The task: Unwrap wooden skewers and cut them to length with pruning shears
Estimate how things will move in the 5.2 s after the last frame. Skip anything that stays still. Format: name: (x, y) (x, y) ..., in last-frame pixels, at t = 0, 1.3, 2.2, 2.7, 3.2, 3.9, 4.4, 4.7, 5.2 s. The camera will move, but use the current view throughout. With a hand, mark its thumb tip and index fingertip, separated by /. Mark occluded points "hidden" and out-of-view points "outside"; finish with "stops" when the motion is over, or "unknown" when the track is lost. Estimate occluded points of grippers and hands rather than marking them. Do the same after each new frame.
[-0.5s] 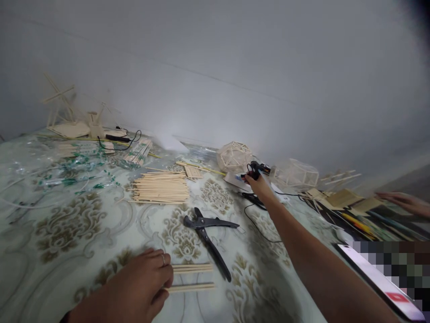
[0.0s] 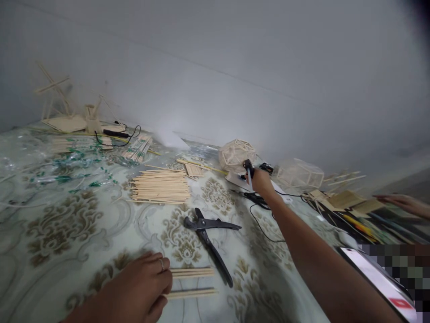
black hot glue gun: hidden (248, 171) (319, 190) (239, 236) (243, 258) (244, 265) (245, 268) (244, 270) (236, 255)
left hand: (161, 297)/(169, 303) (161, 293)/(167, 300) (156, 293)/(163, 302) (162, 295)/(167, 298) (164, 282)/(159, 297) (164, 283)/(158, 298) (165, 284)/(160, 299) (165, 283)/(160, 298) (165, 282)/(166, 288)

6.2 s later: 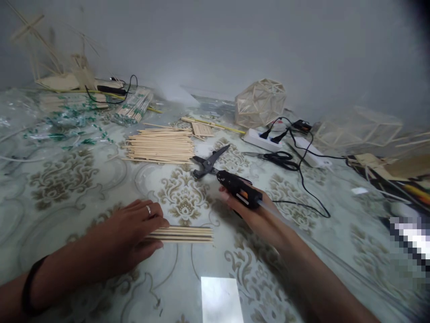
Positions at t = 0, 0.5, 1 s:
black hot glue gun: (240, 189) (224, 216) (222, 222)
right hand: (221, 192)/(221, 191) (215, 227)/(219, 229) (216, 231)/(223, 230)

